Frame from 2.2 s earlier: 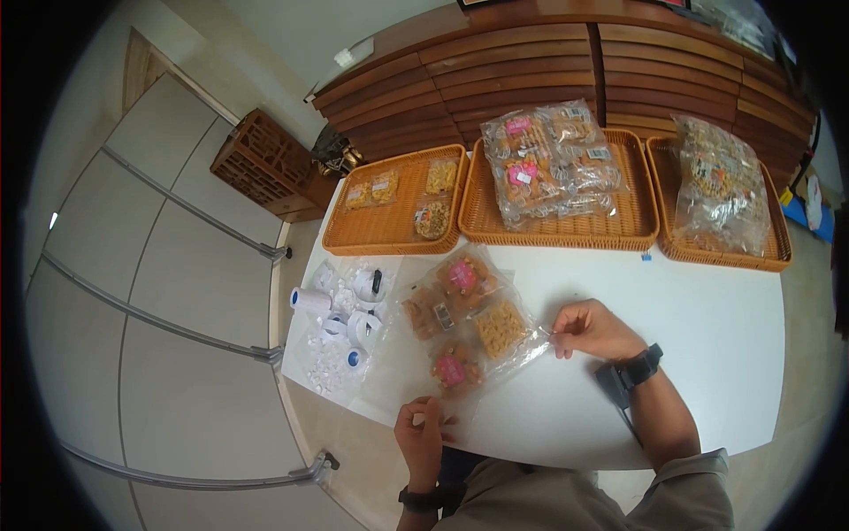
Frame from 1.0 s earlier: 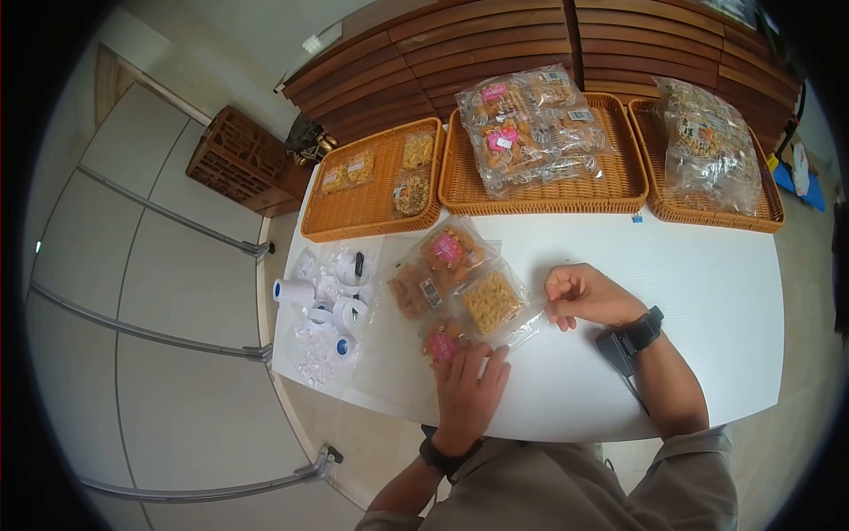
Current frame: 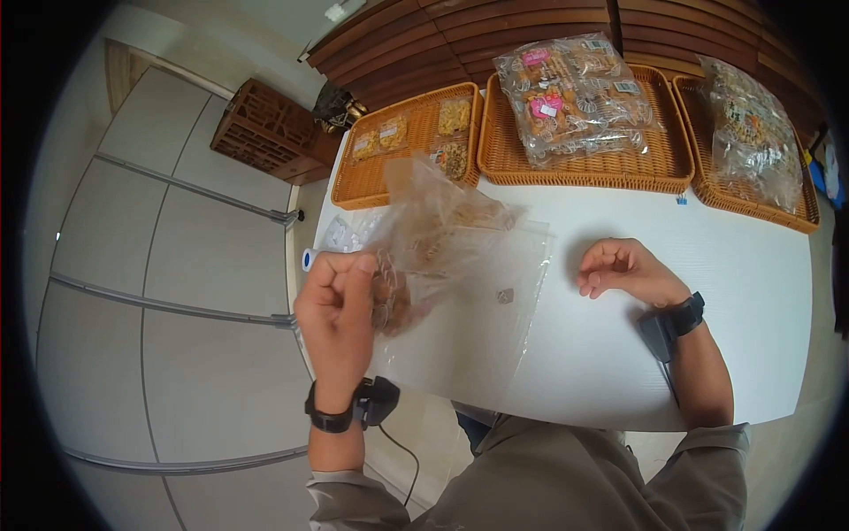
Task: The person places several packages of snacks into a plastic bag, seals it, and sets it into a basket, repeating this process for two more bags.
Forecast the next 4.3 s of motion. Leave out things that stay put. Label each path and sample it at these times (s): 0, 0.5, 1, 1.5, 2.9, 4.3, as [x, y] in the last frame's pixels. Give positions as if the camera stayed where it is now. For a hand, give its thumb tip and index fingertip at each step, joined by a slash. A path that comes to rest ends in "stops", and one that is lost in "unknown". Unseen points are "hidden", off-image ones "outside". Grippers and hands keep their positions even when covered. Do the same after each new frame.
clear plastic bag of snacks with pink labels: [431, 246] [482, 294] [536, 293] [533, 296] [497, 299] [436, 292]
left hand: [363, 262]/[369, 271] [383, 270]/[395, 284] [430, 299]/[451, 290] [446, 300]/[467, 300] [407, 322]/[441, 306] [388, 328]/[409, 307]
right hand: [590, 283]/[585, 274] [595, 295]/[569, 253] [589, 250]/[573, 240] [583, 258]/[572, 247] [583, 275]/[567, 247] [416, 184]/[416, 166]

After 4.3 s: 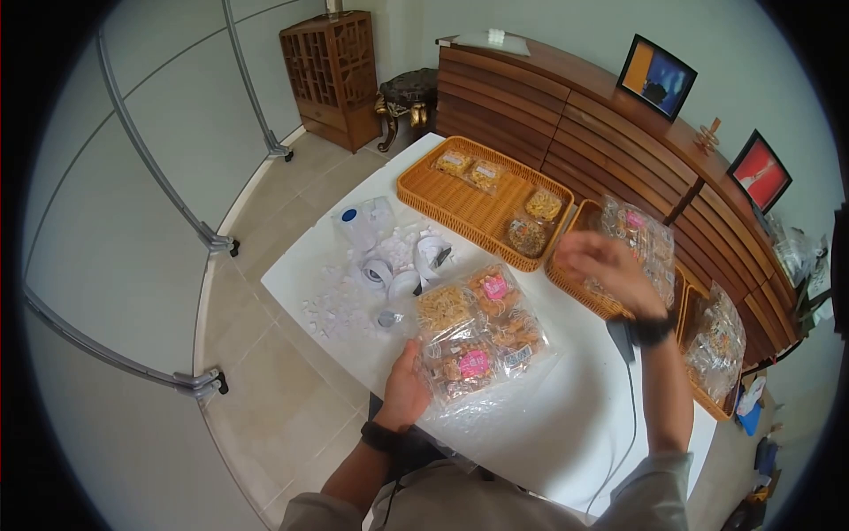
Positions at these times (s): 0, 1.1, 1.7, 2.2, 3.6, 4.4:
round nut snack packet stacked with a yellow packet: [527, 235] [539, 196] [539, 200] [532, 210] [600, 349] [597, 359]
right hand: [571, 258]/[563, 240] [528, 207]/[548, 178] [531, 204]/[553, 192] [521, 219]/[546, 197] [586, 369]/[586, 341] [557, 269]/[554, 247]

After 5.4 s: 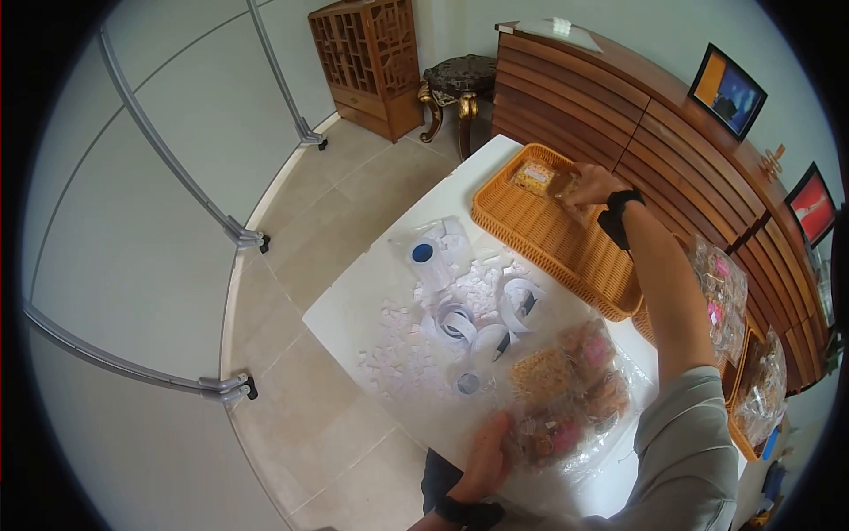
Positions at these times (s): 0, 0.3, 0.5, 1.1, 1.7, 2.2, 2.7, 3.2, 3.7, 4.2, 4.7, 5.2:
pair of yellow snack packets: [549, 182] [546, 182] [535, 176] [530, 170] [529, 179] [526, 184] [522, 186] [526, 189] [616, 210] [734, 391] [695, 429] [701, 451]
right hand: [572, 205]/[575, 172] [555, 184]/[563, 150] [540, 184]/[551, 154] [517, 168]/[542, 153] [520, 201]/[551, 162] [522, 212]/[536, 173] [520, 210]/[531, 167] [517, 197]/[526, 170] [612, 204]/[620, 188] [750, 394]/[746, 357] [710, 426]/[708, 407] [712, 451]/[708, 433]

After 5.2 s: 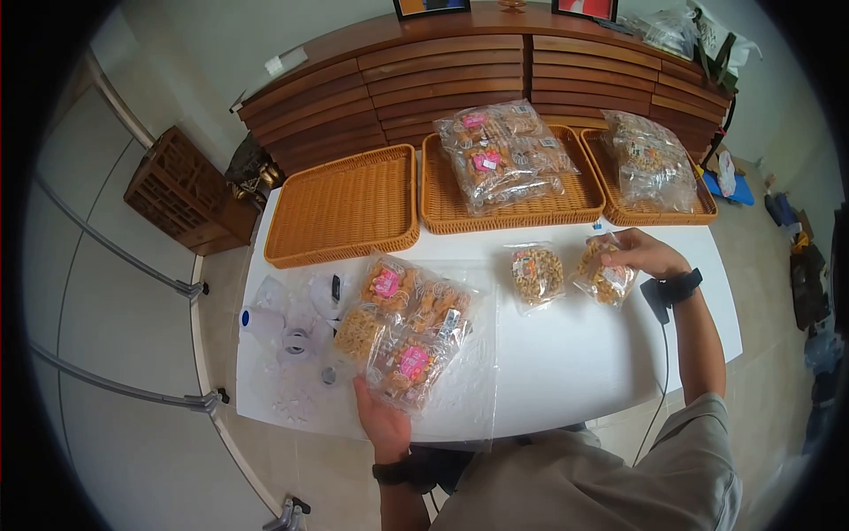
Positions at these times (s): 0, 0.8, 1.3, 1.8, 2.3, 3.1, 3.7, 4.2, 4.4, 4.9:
clear plastic bag of snacks with pink labels: [405, 329] [402, 329] [399, 329] [323, 243] [322, 197] [348, 194] stops
pair of yellow snack packets: [605, 268] [583, 268] stops
left hand: [355, 381]/[371, 356] [355, 381]/[369, 359] [339, 381]/[356, 355] [262, 295]/[282, 266] [289, 218]/[302, 203] [364, 222]/[344, 218] [320, 209]/[340, 217] [331, 203]/[348, 221] [337, 196]/[351, 200] [327, 200]/[339, 202]
right hand: [602, 261]/[599, 247] [590, 236]/[574, 227] [609, 227]/[591, 218] stops

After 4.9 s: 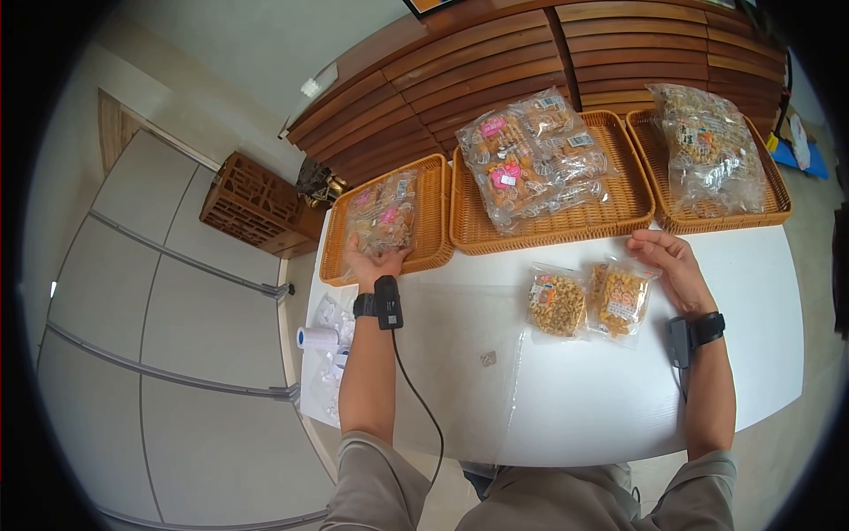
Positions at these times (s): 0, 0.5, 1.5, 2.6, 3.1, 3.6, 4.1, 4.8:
left hand: [357, 232]/[376, 227] [336, 241]/[361, 242] [345, 266]/[340, 241] [331, 267]/[325, 261] [330, 255]/[334, 255] [336, 265]/[337, 265] [338, 278]/[338, 275] [326, 273]/[327, 258]

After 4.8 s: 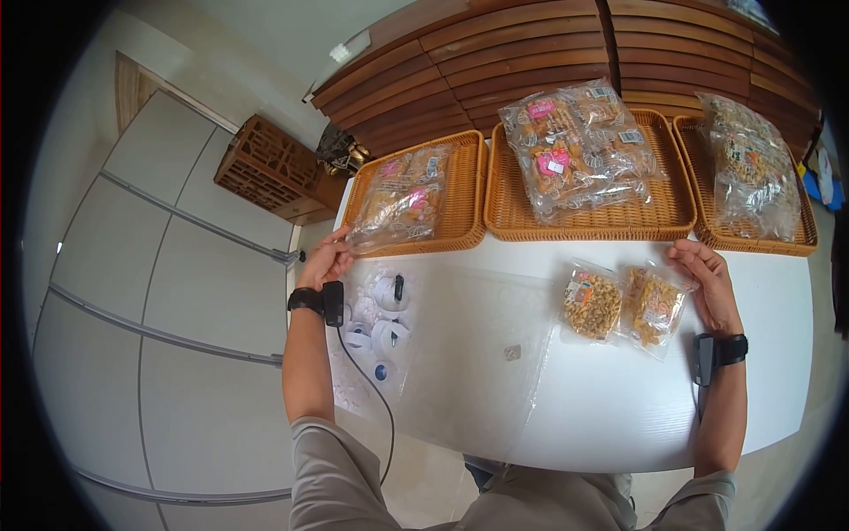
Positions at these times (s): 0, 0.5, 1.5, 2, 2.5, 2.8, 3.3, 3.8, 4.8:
clear plastic bag of snacks with pink labels: [401, 199] [401, 197] [393, 200] [395, 198] [395, 197] [391, 198] [380, 205] [387, 213] [388, 211]
left hand: [344, 245]/[346, 229] [352, 241]/[350, 231] [322, 238]/[334, 248] [354, 221]/[359, 225] [343, 213]/[353, 218] [335, 200]/[345, 195] [315, 188]/[331, 183] [323, 247]/[335, 239] [323, 268]/[341, 284]

